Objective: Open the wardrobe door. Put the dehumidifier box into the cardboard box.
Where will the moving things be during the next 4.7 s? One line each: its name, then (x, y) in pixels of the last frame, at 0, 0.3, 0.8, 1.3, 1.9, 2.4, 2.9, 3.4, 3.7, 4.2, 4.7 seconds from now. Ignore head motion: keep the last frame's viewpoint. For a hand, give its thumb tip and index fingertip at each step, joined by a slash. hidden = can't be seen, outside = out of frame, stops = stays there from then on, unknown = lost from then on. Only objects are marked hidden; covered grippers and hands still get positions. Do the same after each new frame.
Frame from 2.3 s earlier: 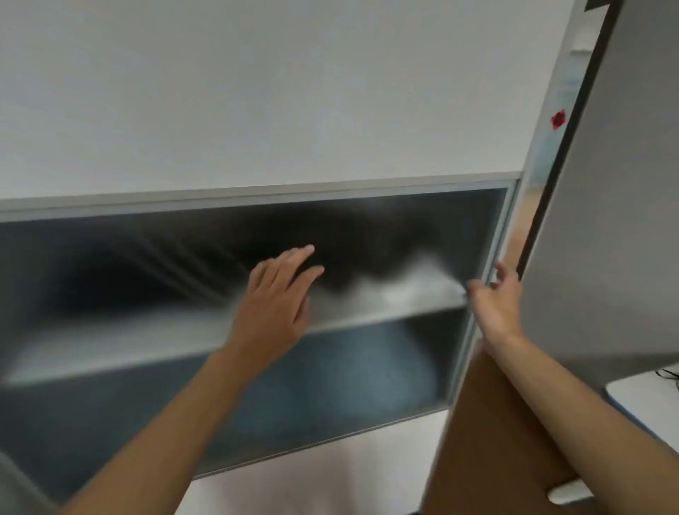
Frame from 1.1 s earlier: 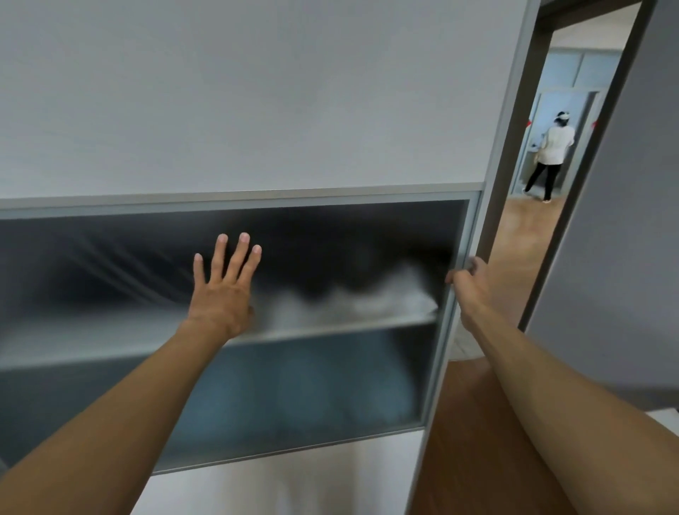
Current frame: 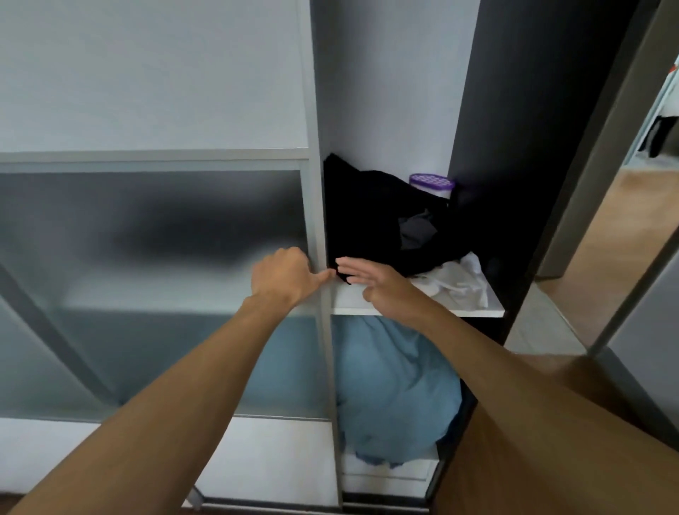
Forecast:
sliding wardrobe door with frosted glass panel: (159, 255) (122, 252) (73, 268) (102, 252) stops
dehumidifier box with purple lid: (431, 187) (431, 187) (431, 187) (431, 187) (431, 187) (421, 185) (420, 170) (369, 189) (301, 226) (139, 334) outside
left hand: (334, 270)/(303, 280) (282, 263)/(268, 274) (219, 266)/(209, 281) (298, 284)/(304, 288) (394, 189)/(400, 181) (396, 196)/(403, 199) (397, 171)/(395, 173) (349, 166)/(357, 183) (275, 207)/(291, 223) (85, 346)/(112, 347) outside
right hand: (376, 297)/(343, 262) (400, 316)/(394, 292) (397, 324)/(393, 295) (396, 311)/(384, 303) (431, 193)/(433, 187) (419, 196)/(431, 178) (414, 172)/(428, 149) (360, 187)/(366, 154) (293, 205)/(306, 189) (165, 291)/(158, 307) outside

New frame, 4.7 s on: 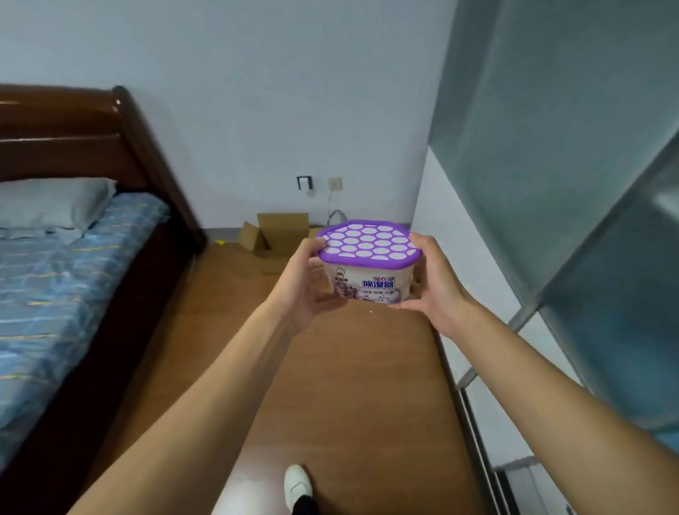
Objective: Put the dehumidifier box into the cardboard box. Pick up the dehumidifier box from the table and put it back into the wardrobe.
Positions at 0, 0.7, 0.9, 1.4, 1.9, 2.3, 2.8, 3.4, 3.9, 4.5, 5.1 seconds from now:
dehumidifier box with purple lid: (369, 261) (235, 162) (237, 145) (236, 125) (251, 147) (266, 213) (276, 251) (272, 240) (272, 240) hidden hidden
left hand: (331, 246)/(342, 263) (209, 158)/(218, 167) (215, 141)/(221, 150) (219, 118)/(226, 128) (239, 143)/(244, 147) (259, 209)/(260, 212) (272, 248)/(271, 252) (245, 203)/(247, 204) (179, 158)/(183, 157) (248, 275)/(245, 274) (247, 364)/(240, 364)
right hand: (409, 235)/(394, 243) (258, 146)/(256, 156) (257, 133)/(256, 141) (250, 116)/(253, 127) (261, 144)/(262, 148) (272, 207)/(272, 209) (279, 244)/(280, 247) (264, 197)/(263, 199) (219, 161)/(216, 162) (181, 228)/(182, 233) (194, 307)/(202, 308)

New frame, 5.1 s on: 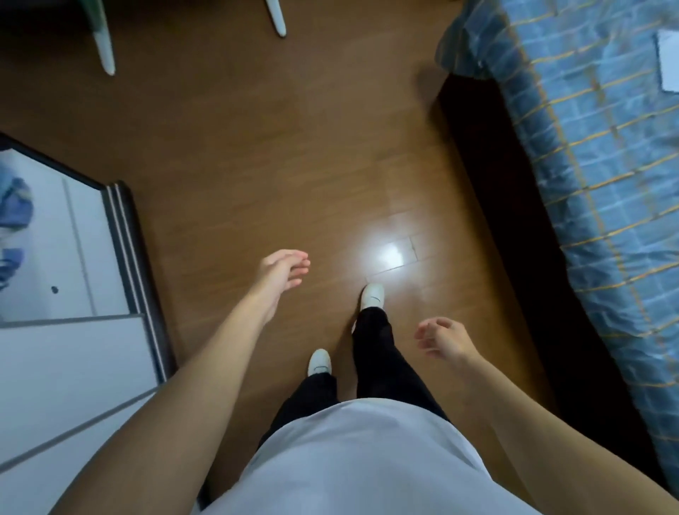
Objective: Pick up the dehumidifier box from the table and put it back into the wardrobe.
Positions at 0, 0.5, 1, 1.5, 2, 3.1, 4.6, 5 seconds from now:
left hand: (298, 260)/(307, 259) (274, 177)/(284, 180) (231, 125)/(238, 128) outside outside outside outside outside
right hand: (428, 329)/(419, 332) (391, 157)/(382, 160) (338, 22)/(336, 33) outside outside outside outside outside

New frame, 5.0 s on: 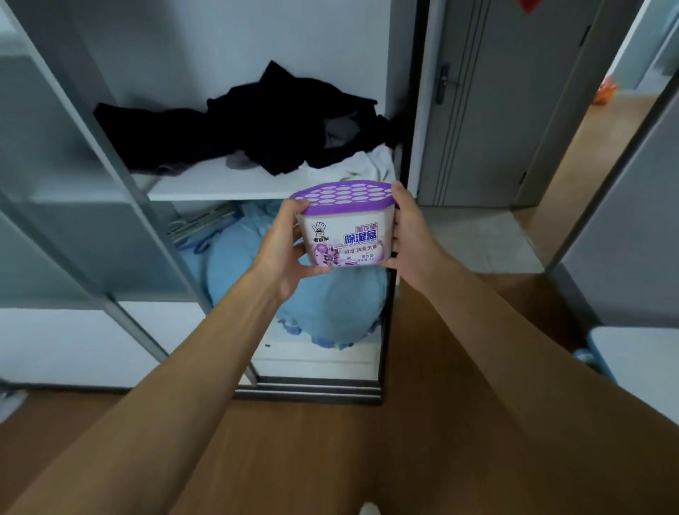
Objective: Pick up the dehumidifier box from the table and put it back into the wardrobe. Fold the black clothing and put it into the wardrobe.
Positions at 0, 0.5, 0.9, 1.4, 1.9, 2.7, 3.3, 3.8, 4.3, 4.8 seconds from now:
dehumidifier box with purple lid: (347, 224) (288, 109) (280, 71) (324, 50) (361, 45) (360, 90) (367, 95) (372, 91) stops
black trousers: (170, 136) (170, 136) (170, 136) (170, 136) (170, 136) (170, 136) (170, 136) (170, 136) (180, 116) (167, 129)
left hand: (308, 203)/(325, 215) (264, 90)/(284, 107) (266, 52)/(282, 67) (313, 22)/(325, 39) (352, 87)/(353, 94) (349, 99)/(349, 107) (345, 96)/(345, 103) (286, 88)/(295, 82) (154, 136)/(153, 139) (125, 143)/(125, 149)
right hand: (390, 185)/(365, 208) (322, 84)/(314, 101) (301, 48)/(302, 67) (320, 43)/(343, 36) (351, 50)/(373, 23) (354, 92)/(368, 72) (358, 93)/(374, 71) (310, 67)/(318, 63) (249, 153)/(257, 131) (247, 158)/(252, 157)

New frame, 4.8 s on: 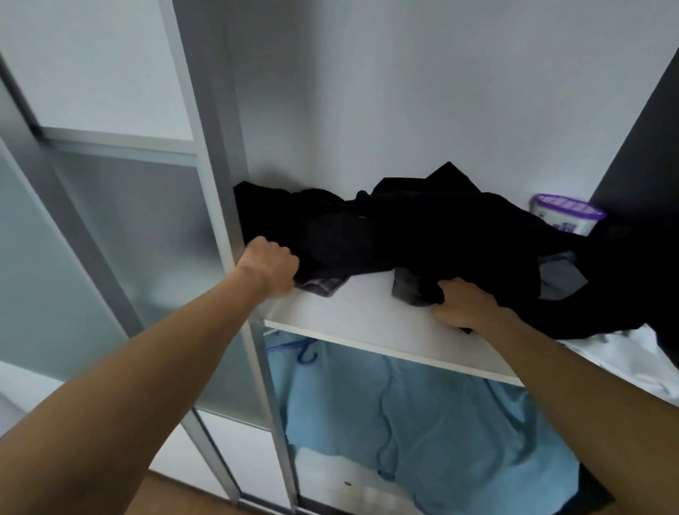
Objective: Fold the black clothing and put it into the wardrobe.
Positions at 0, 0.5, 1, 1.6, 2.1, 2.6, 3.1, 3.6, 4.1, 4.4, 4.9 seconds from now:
black trousers: (318, 234) (285, 240) (282, 248) (340, 220) (367, 290) (371, 292) (339, 349) (383, 438) outside (343, 492) (357, 512)
left hand: (290, 268)/(283, 273) (213, 290)/(209, 288) (212, 251)/(220, 245) (206, 174)/(211, 179) (308, 216)/(308, 240) (293, 340)/(303, 337) (219, 427)/(236, 413) outside outside outside outside
right hand: (435, 305)/(437, 300) (362, 260)/(366, 251) (274, 261)/(283, 243) (314, 161)/(297, 156) (288, 299)/(263, 291) (407, 300)/(394, 332) (391, 338)/(367, 334) outside outside outside outside

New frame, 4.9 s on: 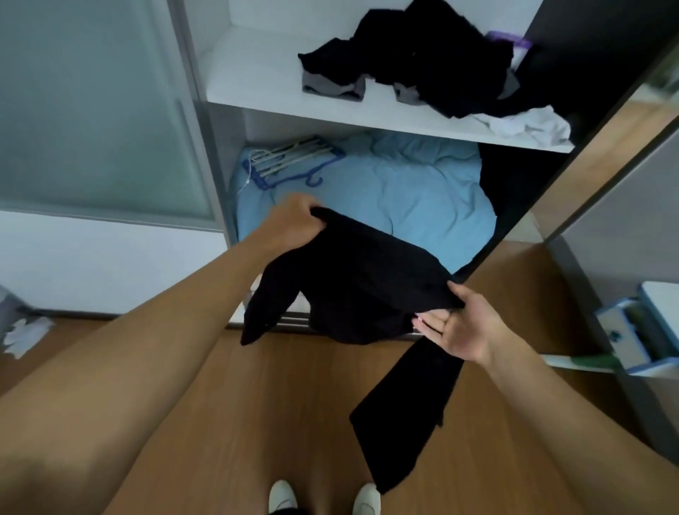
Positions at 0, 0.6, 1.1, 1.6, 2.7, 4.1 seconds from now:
black trousers: (366, 287) (386, 306) (402, 292) (372, 299) (376, 305) (406, 251)
left hand: (319, 224)/(321, 231) (366, 270)/(369, 227) (333, 268)/(333, 268) (414, 232)/(391, 230) (362, 230)/(370, 230) (384, 190)/(377, 202)
right hand: (440, 284)/(422, 288) (403, 263)/(398, 259) (451, 249)/(429, 238) (393, 252)/(402, 249) (409, 250)/(406, 261) (462, 218)/(444, 227)

